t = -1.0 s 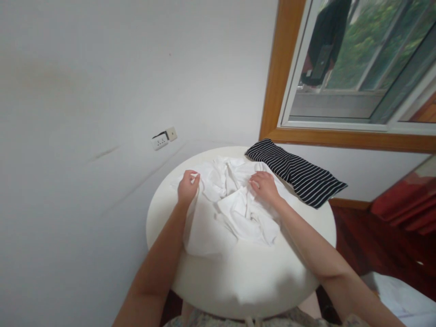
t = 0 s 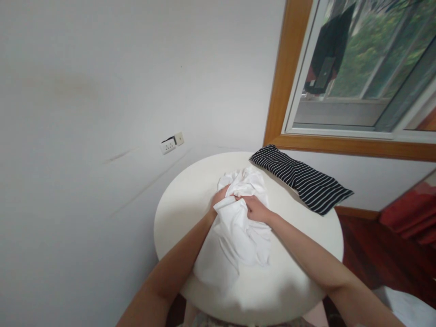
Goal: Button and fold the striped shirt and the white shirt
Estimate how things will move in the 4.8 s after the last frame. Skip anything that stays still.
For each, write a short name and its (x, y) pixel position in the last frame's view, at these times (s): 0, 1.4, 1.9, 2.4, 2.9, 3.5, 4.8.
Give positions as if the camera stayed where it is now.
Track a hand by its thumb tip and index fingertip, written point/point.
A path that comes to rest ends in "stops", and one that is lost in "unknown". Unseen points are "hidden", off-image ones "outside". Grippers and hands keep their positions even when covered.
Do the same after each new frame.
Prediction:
crumpled white shirt: (235, 223) (191, 184) (184, 184) stops
black striped shirt: (301, 180) (301, 180) (302, 178) (269, 199) (267, 203) (263, 204) (263, 235)
left hand: (236, 195)/(235, 184) (204, 177)/(201, 164) (205, 182)/(199, 172) (205, 175)/(202, 166) (231, 192)/(231, 187) (227, 187)/(229, 187) (230, 214)/(230, 209)
right hand: (242, 210)/(235, 203) (270, 184)/(266, 179) (279, 167)/(279, 170) (251, 216)/(245, 214) (257, 202)/(253, 196) (266, 186)/(264, 188) (271, 202)/(270, 203)

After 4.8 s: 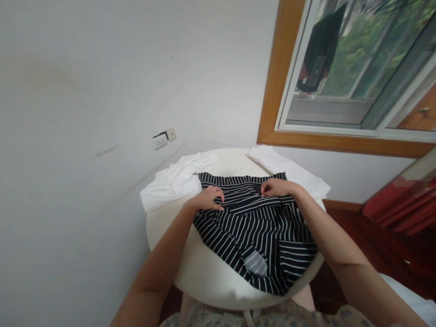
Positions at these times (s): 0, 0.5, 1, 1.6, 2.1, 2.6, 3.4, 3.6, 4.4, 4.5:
black striped shirt: (256, 227) (254, 222) (253, 224) (254, 237) (250, 239) (248, 246) (245, 243) (245, 240) (243, 234) (244, 234)
left hand: (224, 208)/(224, 204) (217, 165)/(215, 161) (232, 187)/(234, 181) (200, 184)/(199, 186) (233, 184)/(238, 181) (234, 188)/(237, 187) (233, 186)/(237, 185) (234, 188)/(239, 185) (236, 189)/(239, 189) (237, 190)/(239, 190)
right hand: (264, 196)/(263, 197) (251, 161)/(248, 156) (248, 191)/(248, 186) (278, 196)/(280, 197) (249, 187)/(243, 182) (243, 196)/(242, 195) (241, 185)/(240, 188) stops

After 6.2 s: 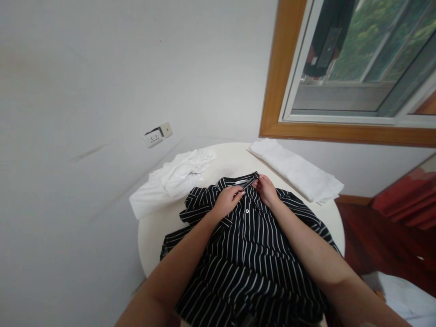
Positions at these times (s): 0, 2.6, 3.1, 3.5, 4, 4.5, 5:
black striped shirt: (247, 249) (250, 248) (250, 239) (248, 238) (246, 242) (244, 242) (244, 239)
left hand: (244, 193)/(245, 191) (241, 198)/(243, 196) (240, 198)/(242, 196) (240, 197)/(242, 196) (241, 197)/(243, 196) (238, 191)/(242, 189) (234, 185)/(238, 182)

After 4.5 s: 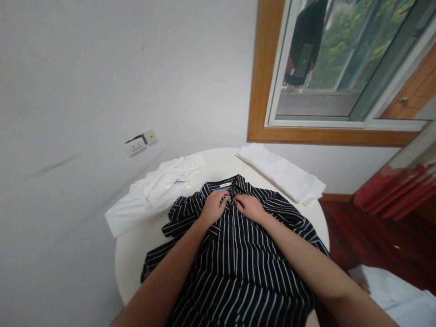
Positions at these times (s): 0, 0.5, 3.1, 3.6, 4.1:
black striped shirt: (235, 252) (235, 248) (243, 259) (245, 258) (237, 258)
left hand: (227, 198)/(231, 195) (223, 193)/(227, 189) (234, 204)/(233, 203) (234, 205)/(234, 204) (233, 203)/(233, 200)

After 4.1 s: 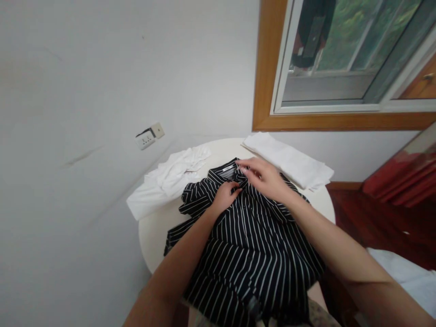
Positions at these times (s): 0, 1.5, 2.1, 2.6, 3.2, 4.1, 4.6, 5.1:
left hand: (240, 190)/(240, 187) (237, 189)/(239, 188) (238, 189)/(238, 190) (239, 190)/(239, 192) (230, 180)/(231, 184) (239, 186)/(240, 186) (240, 189)/(241, 189) (240, 189)/(242, 189)

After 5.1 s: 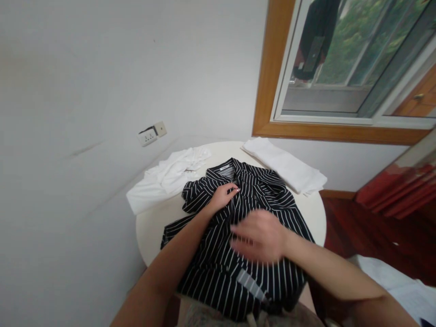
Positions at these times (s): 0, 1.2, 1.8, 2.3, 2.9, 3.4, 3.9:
black striped shirt: (240, 234) (237, 231) (237, 229) (237, 229) (239, 228) (241, 227) (237, 225)
left hand: (238, 189)/(239, 189) (236, 190)/(239, 186) (240, 195)/(244, 193) (241, 194)/(240, 193) (233, 186)/(235, 185) (220, 178)/(222, 176) (217, 183)/(221, 179)
right hand: (238, 225)/(228, 218) (249, 178)/(250, 184) (254, 175)/(255, 181) (254, 176)/(254, 181) (254, 173)/(253, 172) (232, 201)/(234, 203) (234, 185)/(237, 191)

